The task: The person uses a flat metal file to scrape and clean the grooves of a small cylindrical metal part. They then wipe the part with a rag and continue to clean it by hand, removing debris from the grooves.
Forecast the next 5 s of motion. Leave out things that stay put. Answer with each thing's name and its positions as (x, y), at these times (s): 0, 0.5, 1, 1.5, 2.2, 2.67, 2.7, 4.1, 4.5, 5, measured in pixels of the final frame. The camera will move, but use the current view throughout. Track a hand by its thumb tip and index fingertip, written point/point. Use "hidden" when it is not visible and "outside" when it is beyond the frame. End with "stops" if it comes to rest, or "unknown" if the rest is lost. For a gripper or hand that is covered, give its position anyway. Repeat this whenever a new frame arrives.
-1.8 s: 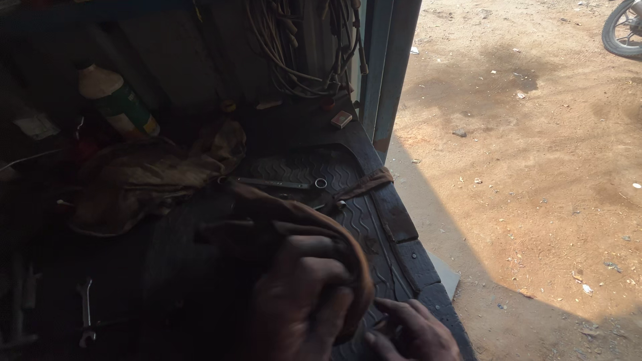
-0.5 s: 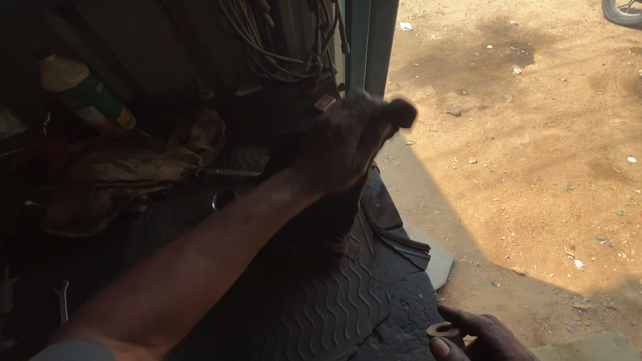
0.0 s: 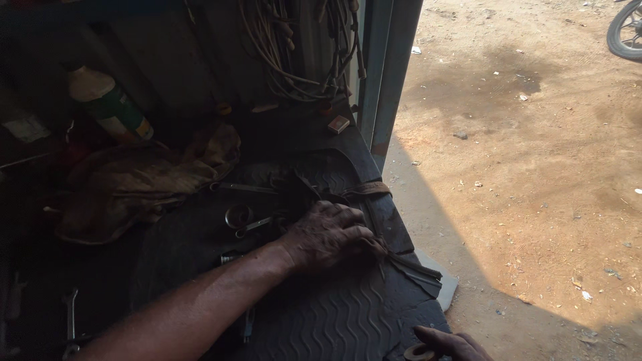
dark brown rag: (311, 206) (253, 155) (259, 137) (315, 201) (294, 233) (308, 230) (309, 227) (328, 231) (308, 222) (271, 200)
small grooved cylindrical metal part: (420, 354) (419, 354) (419, 354) outside hidden hidden hidden (413, 303) (390, 269) (370, 266)
left hand: (359, 253)/(370, 237) (237, 140)/(245, 143) (226, 85)/(248, 55) (381, 192)/(392, 186) (362, 258)/(377, 243) (371, 247)/(389, 242) (370, 244)/(389, 240) (317, 216)/(339, 212) (271, 206)/(283, 205) (217, 161)/(225, 168)
right hand: (425, 343)/(414, 320) (417, 353)/(407, 324) (412, 347)/(402, 311) (455, 330)/(442, 329) (381, 262)/(371, 246) (390, 260)/(383, 251) (389, 260)/(382, 250) (424, 303)/(414, 278) (407, 268)/(390, 254) (386, 264)/(367, 255)

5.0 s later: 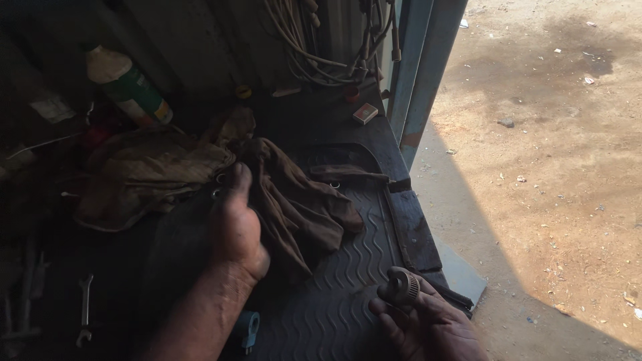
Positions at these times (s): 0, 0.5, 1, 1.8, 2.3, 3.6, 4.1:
dark brown rag: (296, 209) (327, 215) (314, 218) stops
small grooved cylindrical metal part: (401, 288) (383, 290) (366, 291) (368, 284) (375, 290) (380, 296) (384, 276)
left hand: (239, 169)/(249, 171) (354, 271)/(334, 227) (367, 308)/(367, 273) (366, 301)/(367, 271) (381, 313)/(376, 273) (389, 324)/(386, 269) (391, 299)/(381, 230)
right hand: (420, 288)/(399, 274) (396, 284)/(383, 276) (385, 285)/(374, 279) (382, 294)/(373, 274) (400, 284)/(380, 277) (400, 288)/(385, 284) (411, 274)/(391, 265)

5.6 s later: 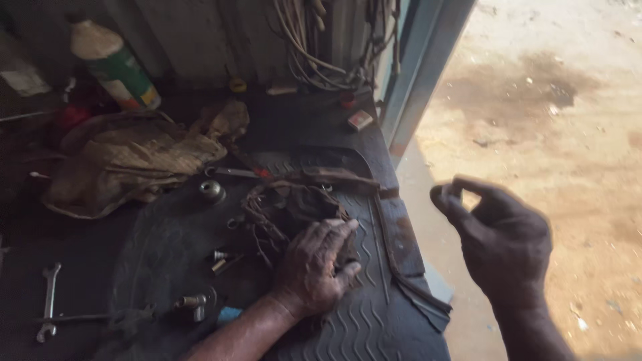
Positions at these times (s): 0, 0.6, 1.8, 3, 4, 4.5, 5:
dark brown rag: (306, 209) (306, 209) (306, 209) (306, 209) (306, 209) (306, 209) (325, 234)
small grooved cylindrical metal part: (448, 195) (417, 264) (417, 268) (444, 261) (340, 312) (291, 295) (311, 296)
left hand: (355, 274)/(352, 226) (356, 267)/(354, 221) (355, 269)/(353, 222) (358, 261)/(354, 220) (321, 343)/(330, 289) (296, 316)/(286, 278) (341, 324)/(324, 288)
right hand: (443, 214)/(454, 198) (418, 245)/(428, 227) (413, 249)/(422, 235) (435, 274)/(438, 254) (365, 317)/(346, 299) (329, 306)/(345, 260) (366, 301)/(362, 290)

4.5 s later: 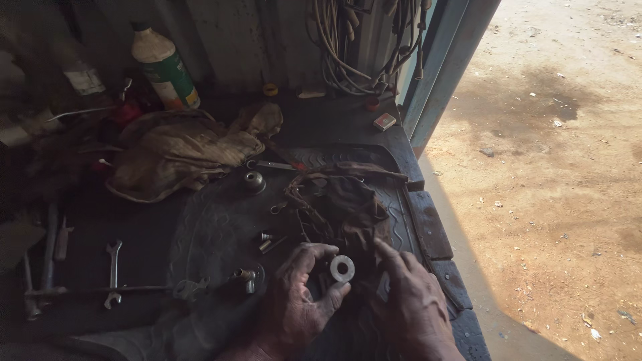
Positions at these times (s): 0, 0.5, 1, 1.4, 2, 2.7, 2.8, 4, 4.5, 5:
dark brown rag: (346, 211) (367, 220) (355, 216) (361, 224) (365, 213) (368, 204) (368, 207) (354, 209) stops
small grooved cylindrical metal part: (342, 269) (356, 273) (368, 277) (368, 277) (369, 277) (373, 268) (368, 265) (364, 270) (362, 268) (359, 265)
left hand: (347, 286)/(336, 254) (382, 300)/(365, 268) (381, 296)/(363, 267) (368, 286)/(364, 271) (375, 294)/(366, 269) (373, 285)/(364, 253) (369, 282)/(360, 249) (365, 284)/(365, 254) (356, 272)/(366, 265) (357, 275)/(364, 261)
right hand: (369, 285)/(383, 245) (405, 279)/(402, 269) (383, 264)/(386, 259) (370, 294)/(363, 277) (418, 225)/(413, 222) (419, 216)/(409, 215) (428, 224)/(414, 220) (380, 241)/(379, 239) (377, 267)/(369, 250) (368, 261)/(371, 260)

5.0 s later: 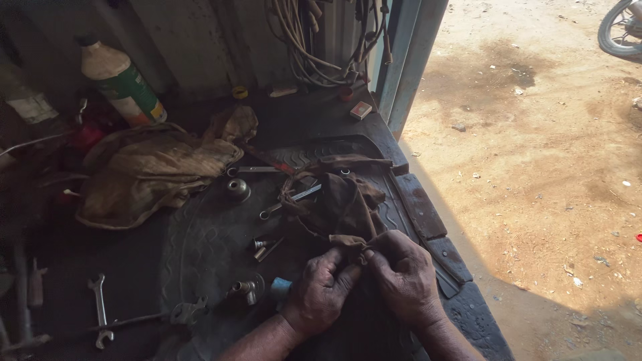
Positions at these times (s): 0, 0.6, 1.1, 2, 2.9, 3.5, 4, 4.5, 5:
dark brown rag: (346, 206) (349, 203) (350, 210) (358, 206) (353, 212) (362, 210) (356, 210) stops
left hand: (359, 267)/(362, 251) (361, 277)/(355, 247) (355, 278)/(355, 253) (365, 278)/(356, 250) (365, 279)/(366, 265) (368, 273)/(366, 243) (337, 250)/(350, 250) (331, 272)/(339, 241) (336, 262)/(344, 238)
right hand: (367, 251)/(370, 250) (387, 226)/(381, 227) (365, 268)/(364, 258) (417, 223)/(400, 220) (378, 264)/(366, 256) (421, 232)/(404, 231) (405, 240)/(396, 231) (357, 270)/(354, 249) (368, 276)/(371, 264)

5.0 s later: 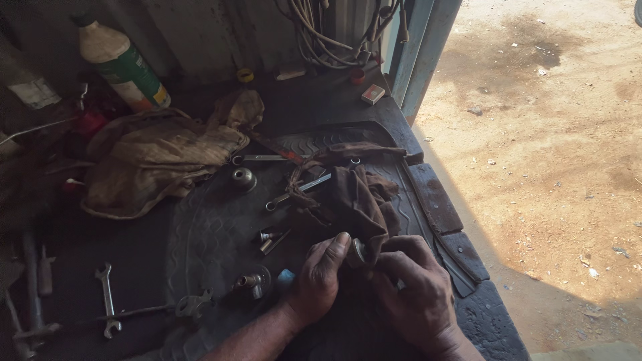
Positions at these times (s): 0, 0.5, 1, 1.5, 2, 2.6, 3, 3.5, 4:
dark brown rag: (359, 203) (352, 208) (357, 201) (360, 201) (374, 195) (364, 204) (360, 213) (357, 209) (361, 204)
small grooved cylindrical metal part: (356, 253) (362, 256) (368, 261) (375, 265) (376, 273) (376, 275) (376, 271) (375, 266) hidden
left hand: (341, 256)/(349, 233) (337, 266)/(344, 250) (350, 261)/(356, 240) (385, 286)/(377, 254) (383, 294)/(378, 257) (384, 294)/(377, 259) (385, 300)/(382, 282) (384, 289)/(382, 257) (386, 287)/(377, 264)
right hand: (374, 274)/(377, 262) (356, 269)/(351, 244) (366, 250)/(373, 244) (399, 235)/(394, 239) (408, 204)/(405, 167) (416, 244)/(408, 228) (402, 286)/(384, 277) (408, 274)/(390, 270) (385, 283)/(376, 268)

